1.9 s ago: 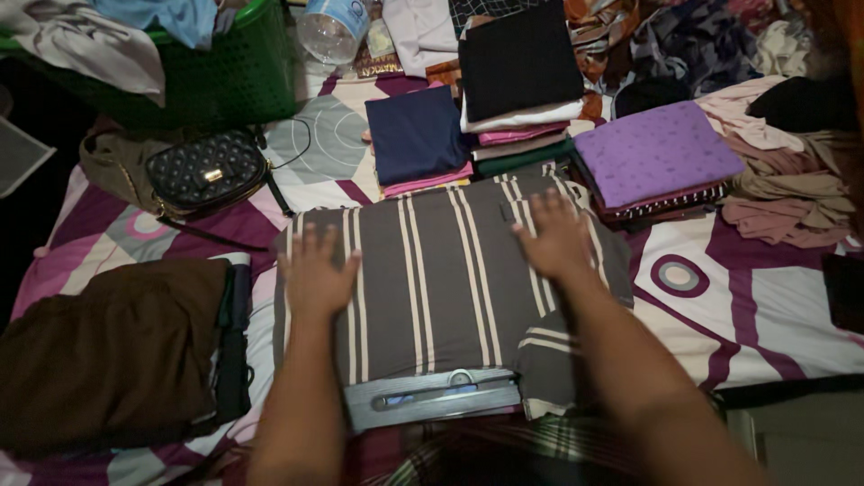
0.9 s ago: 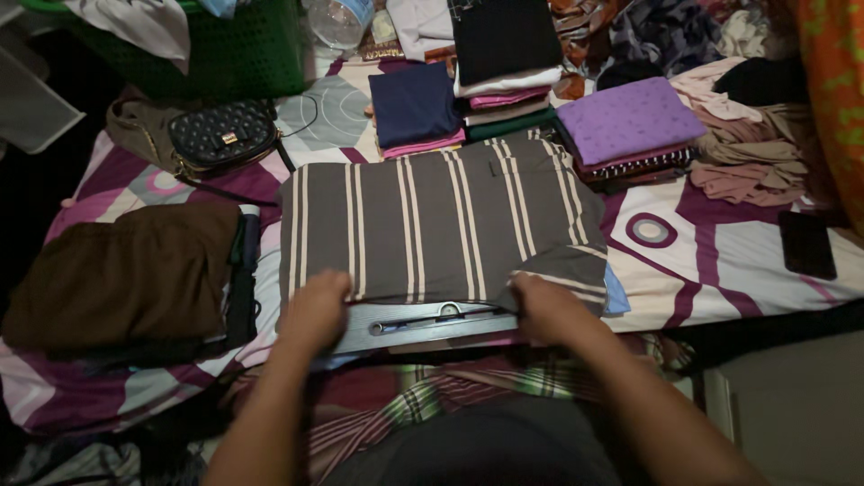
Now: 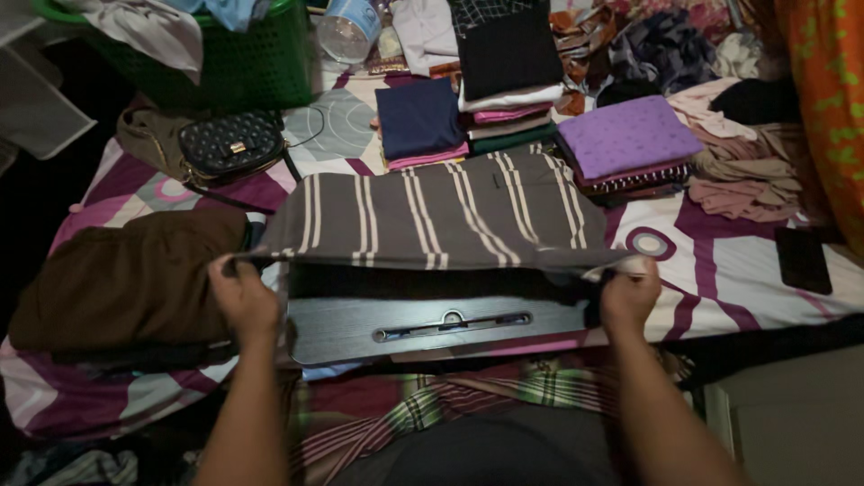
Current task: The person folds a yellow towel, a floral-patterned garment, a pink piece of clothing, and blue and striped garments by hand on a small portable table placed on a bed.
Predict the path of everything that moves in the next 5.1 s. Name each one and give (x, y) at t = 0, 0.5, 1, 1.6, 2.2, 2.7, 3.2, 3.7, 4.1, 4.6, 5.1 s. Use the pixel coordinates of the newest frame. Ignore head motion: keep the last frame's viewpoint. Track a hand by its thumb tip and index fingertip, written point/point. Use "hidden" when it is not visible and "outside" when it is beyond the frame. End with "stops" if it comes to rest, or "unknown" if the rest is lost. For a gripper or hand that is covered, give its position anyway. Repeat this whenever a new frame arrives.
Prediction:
gray shirt with cream stripes: (439, 223) (438, 249) (423, 227) (431, 226) (427, 233) (459, 226) (446, 233) (450, 227) (452, 222) (433, 235) (436, 256)
left hand: (245, 261)/(240, 254) (237, 294)/(235, 294) (245, 212)/(238, 212) (271, 261)/(260, 257) (246, 272)/(235, 264) (485, 223)/(477, 194) (479, 167)/(471, 169) (514, 189)/(522, 183) (498, 248)/(512, 217) (348, 253)/(320, 223) (350, 296)/(323, 264)
right hand: (625, 267)/(624, 249) (630, 262)/(625, 258) (578, 137)/(581, 137) (584, 226)/(592, 232) (578, 251)/(601, 237) (520, 266)/(540, 231) (520, 266)/(537, 233) (528, 261)/(545, 232) (566, 245)/(588, 224) (491, 225)/(506, 189) (502, 276)/(519, 237)

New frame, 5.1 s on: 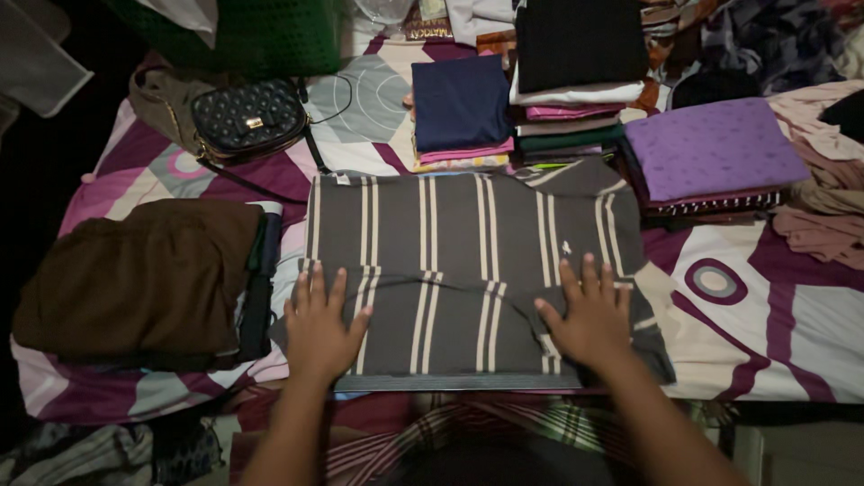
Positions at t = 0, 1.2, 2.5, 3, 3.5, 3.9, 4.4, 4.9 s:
left hand: (367, 310)/(339, 270) (343, 187)/(331, 177) (419, 295)/(411, 255) (378, 299)/(362, 261) (501, 278)/(486, 252) (478, 297)/(469, 275) (416, 304)/(404, 290) (523, 323)/(525, 285)
right hand: (538, 304)/(565, 259) (597, 164)/(611, 157) (647, 305)/(661, 299) (628, 265)/(629, 250) (592, 272)/(600, 257) (570, 281)/(586, 253) (580, 280)/(630, 246) (646, 286)/(660, 299)

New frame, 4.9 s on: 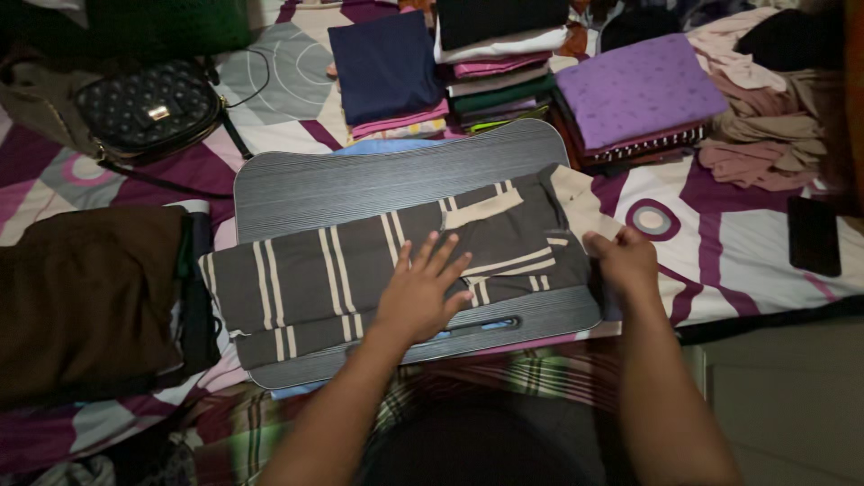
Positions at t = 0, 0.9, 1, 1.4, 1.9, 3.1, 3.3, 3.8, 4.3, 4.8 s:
gray shirt with cream stripes: (412, 267) (416, 270) (375, 282) (358, 272) (359, 269) (384, 273) (382, 277) (397, 274) (400, 218) outside
left hand: (469, 294)/(468, 255) (406, 242)/(420, 230) (368, 238)/(398, 226) (364, 275)/(360, 257) (343, 279)/(311, 254) (348, 271)/(319, 243) (347, 283)/(301, 257) (352, 257)/(323, 225) (285, 196)/(278, 186) (345, 215)/(327, 193)
right hand: (587, 238)/(602, 249) (576, 192)/(565, 177) (494, 245)/(481, 219) (413, 307)/(412, 277) (451, 247)/(481, 215) (403, 287)/(402, 250) (405, 294)/(402, 251) (440, 259)/(424, 265) (432, 211)/(411, 205) outside

